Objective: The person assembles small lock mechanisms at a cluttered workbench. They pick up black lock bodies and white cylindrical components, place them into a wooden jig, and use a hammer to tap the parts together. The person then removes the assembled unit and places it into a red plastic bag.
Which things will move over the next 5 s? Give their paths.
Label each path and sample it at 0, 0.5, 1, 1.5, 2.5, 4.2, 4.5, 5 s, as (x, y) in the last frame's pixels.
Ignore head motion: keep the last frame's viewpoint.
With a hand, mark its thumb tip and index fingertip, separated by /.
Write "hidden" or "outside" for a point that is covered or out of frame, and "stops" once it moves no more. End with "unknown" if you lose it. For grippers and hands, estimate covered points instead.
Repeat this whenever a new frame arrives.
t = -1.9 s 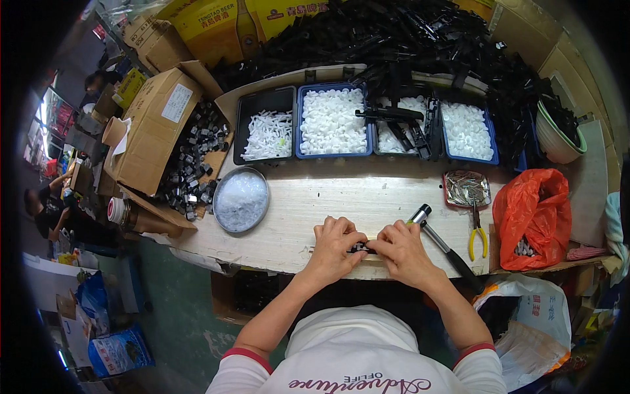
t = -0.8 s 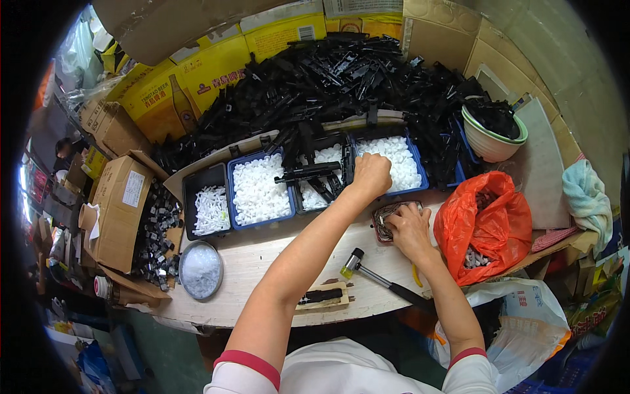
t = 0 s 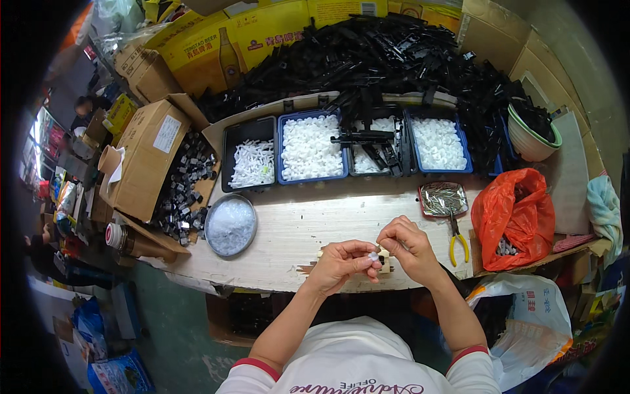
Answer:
small white cylindrical part: (374, 256) (370, 254) (367, 265) (349, 262) hidden hidden hidden hidden
thin white plastic piece: hidden hidden hidden hidden hidden (269, 153) (232, 214) (232, 237)
thin metal spring: (379, 246) (373, 251) (368, 263) hidden hidden hidden hidden hidden
left hand: (368, 260)/(376, 248) (371, 261)/(370, 249) (361, 268)/(361, 258) (345, 266)/(346, 256) (355, 268)/(354, 258) (266, 173)/(272, 162) (234, 218)/(232, 211) (238, 239)/(236, 238)
right hand: (382, 244)/(384, 243) (374, 249)/(377, 250) (372, 262)/(373, 260) (367, 267)/(368, 263) (495, 203)/(495, 201) (508, 217)/(508, 205) (516, 216)/(516, 209) (484, 213)/(483, 204)

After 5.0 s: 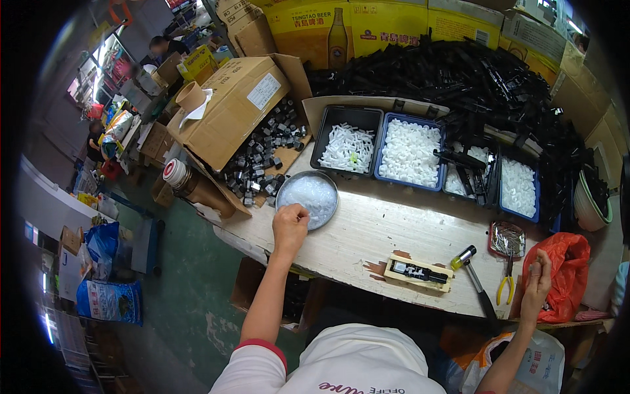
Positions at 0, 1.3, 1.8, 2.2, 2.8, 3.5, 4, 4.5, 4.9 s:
grey plastic rod: hidden (416, 261) (429, 278) stops
thin white plastic piece: (301, 213) (397, 260) (410, 276) hidden hidden hidden hidden hidden hidden
left hand: (307, 217)/(305, 216) (392, 266)/(397, 258) (406, 280)/(413, 271) (412, 278)/(416, 262) (413, 279)/(416, 263) (409, 279)/(414, 276) stops
right hand: (537, 263)/(538, 255) (418, 270)/(415, 260) (437, 281)/(436, 280) (445, 281)/(448, 283) (440, 279)/(443, 281) (438, 277)/(446, 279) (459, 250)/(462, 249) (545, 211)/(547, 211) (550, 207)/(543, 208)

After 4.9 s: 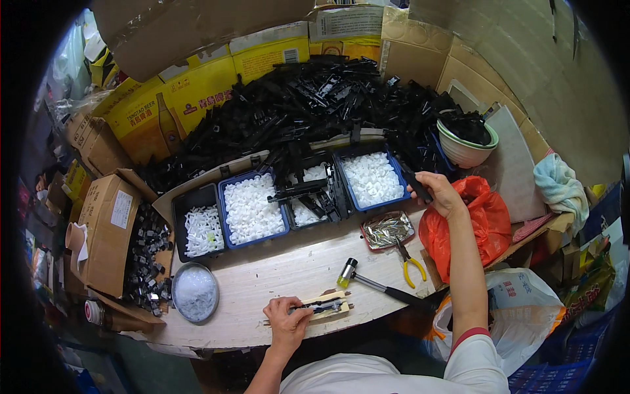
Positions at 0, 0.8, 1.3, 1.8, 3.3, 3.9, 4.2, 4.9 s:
mallet with yellow tip and black handle: (385, 289) (385, 289) (385, 289) (381, 289) (346, 301) (368, 297) (382, 289) (382, 289)
yellow-handled pliers: (408, 259) (408, 259) (408, 259) (408, 259) (408, 259) (408, 259) (408, 259) (342, 317)
black lock body: (317, 307) (311, 308) (311, 308) (316, 308) (313, 308) (315, 307) (322, 306) (292, 318)
black lock cover: (417, 187) (322, 276) (304, 309) (314, 307) (311, 307) (313, 306) (322, 304) (291, 317)
left hand: (310, 316)/(311, 311) (319, 323)/(314, 311) (268, 324)/(264, 314) (293, 320)/(307, 306) (297, 317)/(288, 290) (296, 326)/(282, 300) (314, 312)/(316, 292) (298, 319)/(298, 306)
right hand: (417, 176)/(411, 181) (321, 295)/(317, 274) (321, 313)/(298, 302) (356, 286)/(353, 270) (320, 302)/(326, 298) (335, 289)/(337, 282) (382, 275)/(385, 266) (342, 322)/(346, 315)

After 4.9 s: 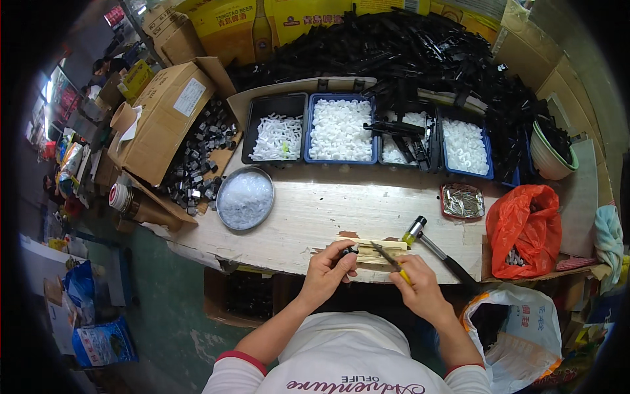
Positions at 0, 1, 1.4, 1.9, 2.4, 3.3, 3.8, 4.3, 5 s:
yellow-handled pliers: (399, 269) (344, 285) (477, 233) stops
black lock body: (345, 254) (296, 305) hidden hidden hidden hidden hidden hidden hidden
black lock cover: (345, 253) (295, 305) hidden hidden hidden hidden hidden hidden hidden
black lock body: hidden hidden hidden (401, 129) (402, 125) (377, 203) (359, 249) (365, 249) (372, 250)
small grey metal cap: hidden hidden hidden (209, 208) (245, 242) (318, 250) (310, 248) (349, 247) (346, 248)
left hand: (352, 257)/(355, 244) (304, 284)/(310, 283) (216, 212)/(212, 204) (213, 216)/(206, 213) (246, 246)/(248, 234) (316, 252)/(321, 243) (310, 250)/(313, 242) (351, 247)/(347, 242) (346, 208)/(342, 204)
right hand: (394, 275)/(400, 270) (352, 293)/(363, 285) (471, 236)/(477, 238) (428, 181)/(427, 174) (411, 136)/(408, 121) (440, 248)/(431, 232) (359, 264)/(354, 247) (371, 247)/(364, 235) (431, 211)/(432, 206)

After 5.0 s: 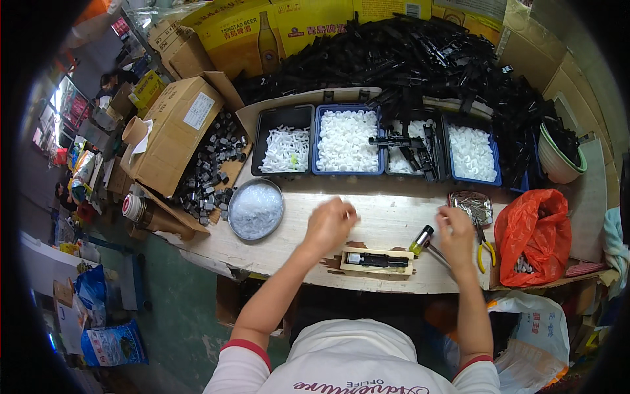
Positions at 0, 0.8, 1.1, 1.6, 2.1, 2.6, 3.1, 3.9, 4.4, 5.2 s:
black lock body: (378, 260) (378, 260) (378, 260) (378, 260) (374, 260) (370, 260) (365, 260) (388, 258) stops
small white cylindrical part: hidden (339, 156) (349, 201) (368, 252) (366, 258) (363, 257) (362, 256) hidden hidden hidden
thin metal spring: hidden hidden (448, 208) (374, 255) (368, 258) (366, 257) hidden hidden hidden hidden
left hand: (354, 218)/(350, 214) (336, 161)/(340, 161) (345, 200)/(350, 195) (362, 254)/(366, 245) (365, 258)/(369, 247) (360, 263)/(364, 252) (355, 260)/(357, 248) (396, 173)/(394, 171) (400, 157)/(402, 154) (400, 164)/(403, 163)
right hand: (438, 220)/(440, 215) (470, 204)/(467, 201) (445, 218)/(445, 214) (385, 256)/(381, 251) (375, 263)/(372, 258) (368, 261)/(369, 256) (373, 259)/(373, 257) (470, 209)/(470, 206) (469, 208)/(466, 206) (457, 213)/(458, 209)

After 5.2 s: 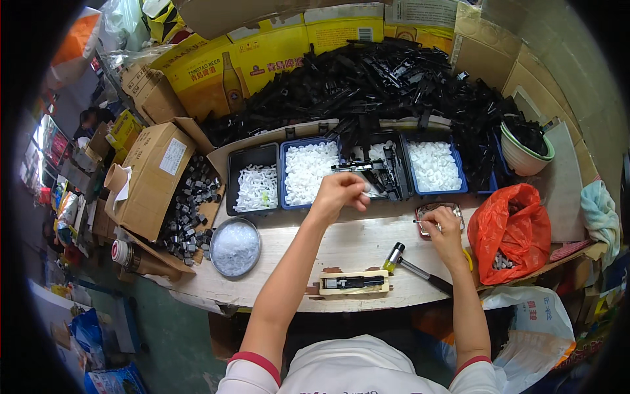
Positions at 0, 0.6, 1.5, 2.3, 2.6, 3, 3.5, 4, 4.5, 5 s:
small white cylindrical part: (366, 190) (359, 268) (349, 281) (346, 283) hidden hidden hidden hidden hidden hidden
small white cylindrical part: hidden hidden hidden hidden hidden hidden (426, 163) (394, 256) (375, 270) (362, 268)
thin metal spring: (422, 222) (364, 265) (351, 281) hidden hidden hidden hidden hidden hidden hidden
thin metal spring: hidden hidden hidden hidden hidden hidden hidden (401, 249) (380, 266) (366, 268)
left hand: (363, 189)/(365, 188) (350, 269)/(353, 263) (344, 281)/(348, 277) (348, 289)/(349, 277) (360, 280)/(359, 273) (423, 182)/(422, 182) (424, 167)/(428, 165) (389, 258)/(394, 252) (371, 271)/(375, 269) (357, 274)/(359, 269)
right hand: (425, 225)/(426, 222) (370, 264)/(370, 264) (357, 284)/(355, 280) (366, 285)/(359, 280) (426, 243)/(426, 239) (432, 228)/(431, 225) (437, 222)/(436, 220) (416, 251)/(408, 247) (395, 266)/(386, 262) (375, 274)/(372, 267)

